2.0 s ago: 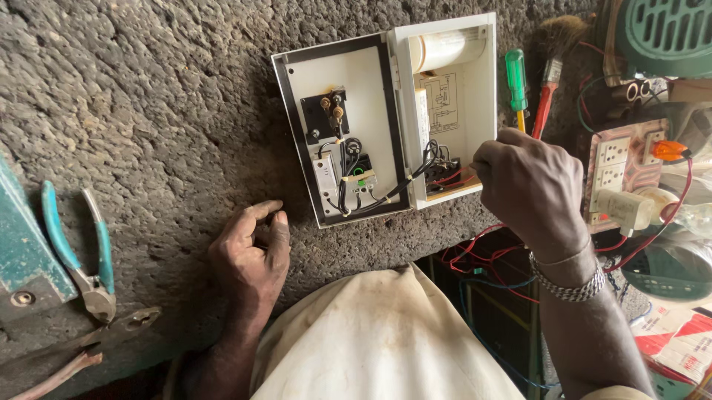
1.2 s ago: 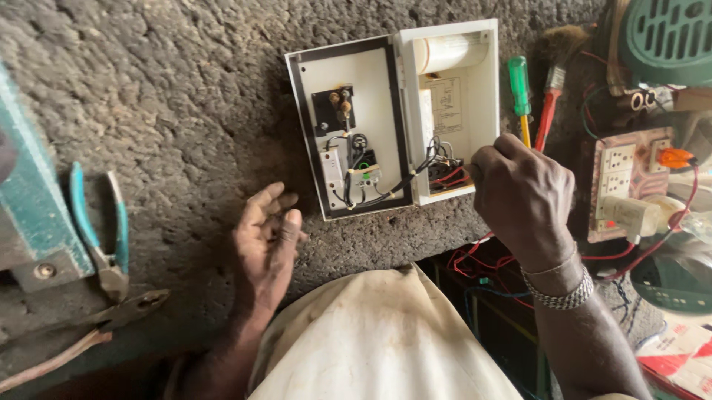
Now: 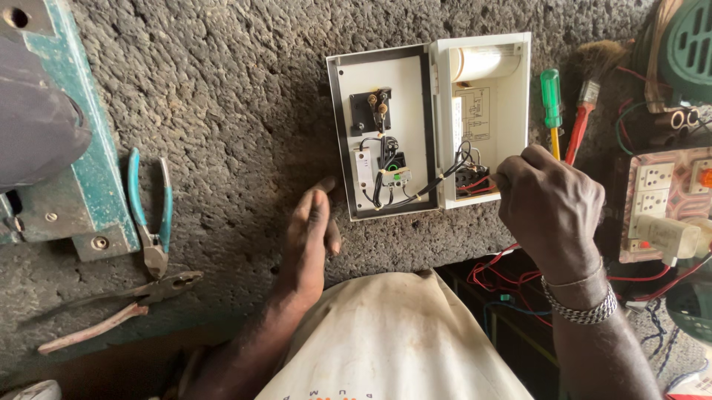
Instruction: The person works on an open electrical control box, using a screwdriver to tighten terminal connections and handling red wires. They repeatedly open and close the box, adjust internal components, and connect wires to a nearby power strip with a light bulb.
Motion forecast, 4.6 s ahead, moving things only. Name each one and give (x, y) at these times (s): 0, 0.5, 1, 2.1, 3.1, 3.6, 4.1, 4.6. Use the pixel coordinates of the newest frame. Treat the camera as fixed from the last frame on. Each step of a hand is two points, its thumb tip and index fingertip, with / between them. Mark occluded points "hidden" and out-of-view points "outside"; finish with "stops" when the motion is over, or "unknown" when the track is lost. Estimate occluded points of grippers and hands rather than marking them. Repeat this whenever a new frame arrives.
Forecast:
white hinged control box: (432, 124) (431, 128) (433, 127) (431, 124) (446, 102) stops
red test lead wires: (481, 186) (482, 185) (480, 185) (483, 185) (564, 236) (542, 243) (504, 229) (510, 234)
left hand: (317, 195)/(334, 180) (345, 177)/(354, 174) (340, 177)/(356, 168) (329, 156)/(333, 141) (309, 160)/(312, 149) (512, 267)/(504, 243) (518, 240)/(514, 252) (531, 253)/(529, 260)
right hand: (498, 173)/(505, 180) (499, 174)/(502, 182) (500, 173)/(502, 184) (501, 172)/(503, 181) (578, 242)/(576, 246) (555, 274)/(543, 253) (595, 284)/(603, 283) (698, 186)/outside

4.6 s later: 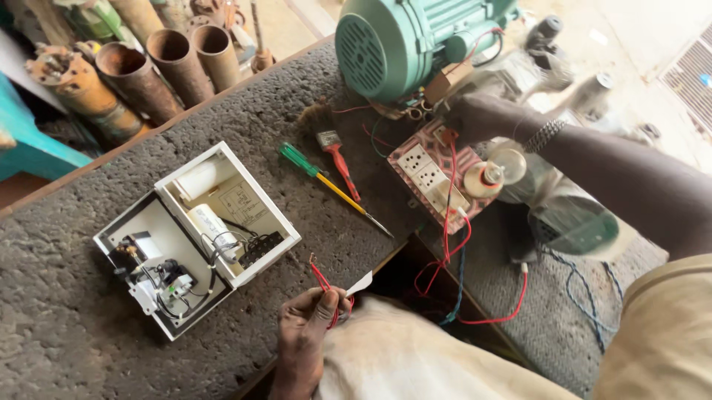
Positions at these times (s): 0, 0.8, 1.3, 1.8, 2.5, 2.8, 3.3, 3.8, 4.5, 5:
red test lead wires: (325, 286) (332, 273) (382, 196) (373, 189) (369, 146) (357, 189) stops
orange plug: (448, 134) (446, 139) (435, 140) (415, 135) (389, 133) (378, 133) stops
pink power strip with light bulb: (443, 176) (443, 176) (443, 176) (433, 189) (417, 189) stops
left hand: (334, 294)/(346, 297) (354, 276)/(360, 276) (400, 194)/(406, 204) (394, 192)/(401, 200) (376, 160)/(366, 167) (256, 239)/(250, 228) (252, 249)/(247, 249) (255, 278)/(243, 277) (244, 273)/(244, 257) (249, 274)/(251, 269)
right hand: (457, 143)/(463, 131) (458, 142)/(468, 141) (449, 145)/(459, 136) (439, 138)/(452, 133) (415, 205)/(407, 180) (343, 256)/(338, 237) (280, 245)/(274, 229) (265, 255)/(255, 236) (267, 247)/(260, 238) (262, 248)/(263, 240)

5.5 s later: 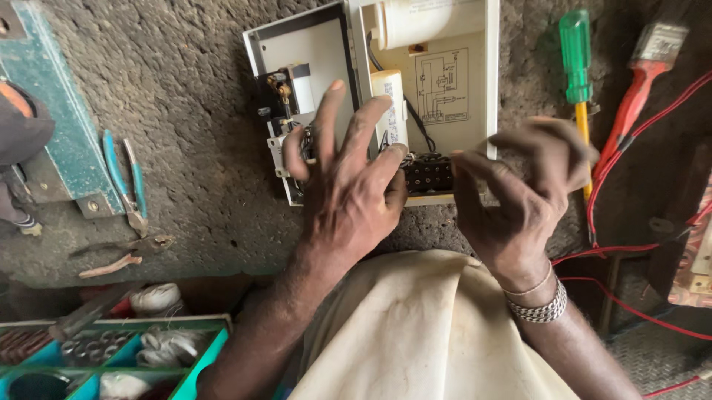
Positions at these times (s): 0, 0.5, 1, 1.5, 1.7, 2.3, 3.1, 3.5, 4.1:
left hand: (399, 175)/(395, 160) (384, 152)/(383, 168) (387, 155)/(385, 155) (390, 160)/(378, 171) (399, 142)/(383, 163) (424, 90)/(396, 103) (256, 210)/(254, 215) (128, 284)/(130, 283) (63, 355)/(48, 345)
right hand: (449, 166)/(452, 158) (411, 167)/(418, 152) (422, 159)/(417, 158) (434, 163)/(424, 162) (432, 153)/(424, 154) (441, 150)/(433, 153) (472, 184)/(464, 175) (501, 203)/(518, 137) (494, 236)/(490, 173)

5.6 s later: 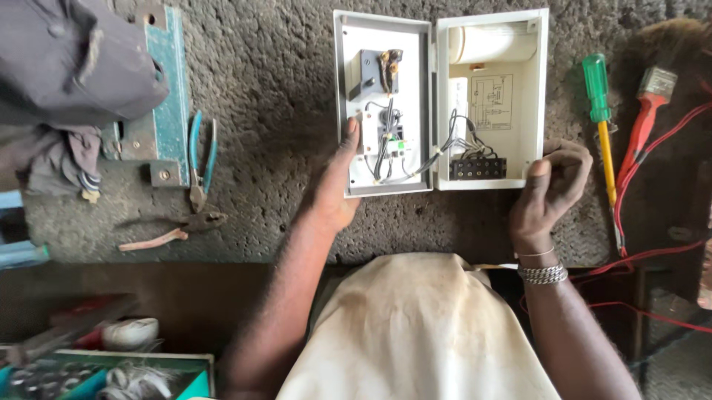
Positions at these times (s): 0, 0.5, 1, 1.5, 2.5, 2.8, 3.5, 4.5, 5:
left hand: (347, 130)/(368, 117) (343, 128)/(373, 117) (359, 127)/(372, 114) (358, 131)/(378, 126) (353, 129)/(377, 125) (356, 127)/(378, 120) (353, 131)/(377, 128) (355, 133)/(373, 128) (365, 115)/(334, 93)
right hand: (538, 159)/(547, 155) (554, 153)/(551, 145) (538, 154)/(546, 142) (535, 156)/(542, 138) (534, 155)/(544, 135) (537, 155)/(546, 135) (537, 155)/(547, 137) (537, 150)/(547, 133) (539, 149)/(549, 132)

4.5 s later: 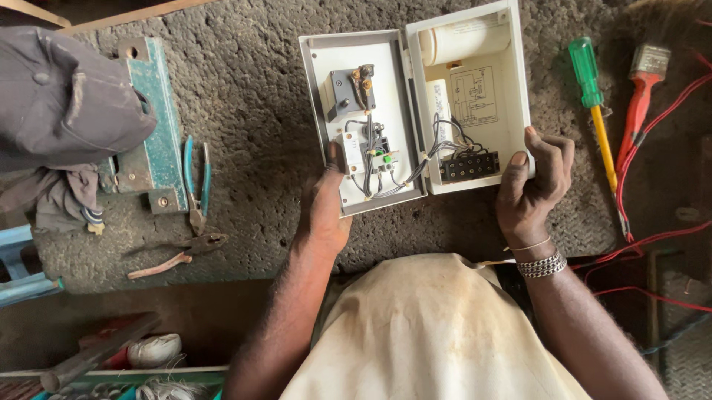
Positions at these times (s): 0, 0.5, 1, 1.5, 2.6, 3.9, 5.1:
red test lead wires: (632, 151) (632, 151) (632, 151) (632, 151) (632, 151) (468, 172) (410, 201)
left hand: (334, 153)/(355, 144) (339, 136)/(312, 114) (351, 91)/(311, 53) (356, 97)/(314, 63) (406, 158)/(399, 163) (492, 214)/(506, 219) (418, 240)/(417, 240)
right hand: (518, 152)/(528, 133) (520, 151)/(529, 132) (520, 153)/(530, 135) (518, 156)/(530, 143) outside outside outside

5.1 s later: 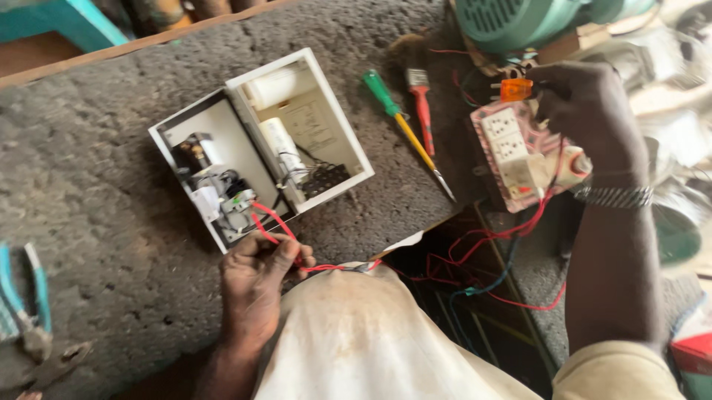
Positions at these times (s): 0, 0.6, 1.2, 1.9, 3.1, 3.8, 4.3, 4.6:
red test lead wires: (278, 231) (278, 230) (313, 210) (320, 214) (337, 221) (364, 196) (369, 173) (369, 177)
orange plug: (516, 90) (551, 104) (546, 107) (533, 106) stops
left hand: (291, 244)/(291, 245) (292, 241)/(292, 241) (306, 231)/(309, 235) (309, 235)/(317, 235) (299, 246)/(299, 235) (313, 255)/(307, 256) (227, 294)/(225, 291) (224, 290)/(222, 287)
right hand: (541, 99)/(530, 77) (569, 100)/(564, 95) (548, 98)/(549, 90) (313, 224)/(315, 226) (333, 243)/(329, 239) (351, 215)/(348, 211) (338, 162)/(338, 162) (325, 158)/(332, 158)

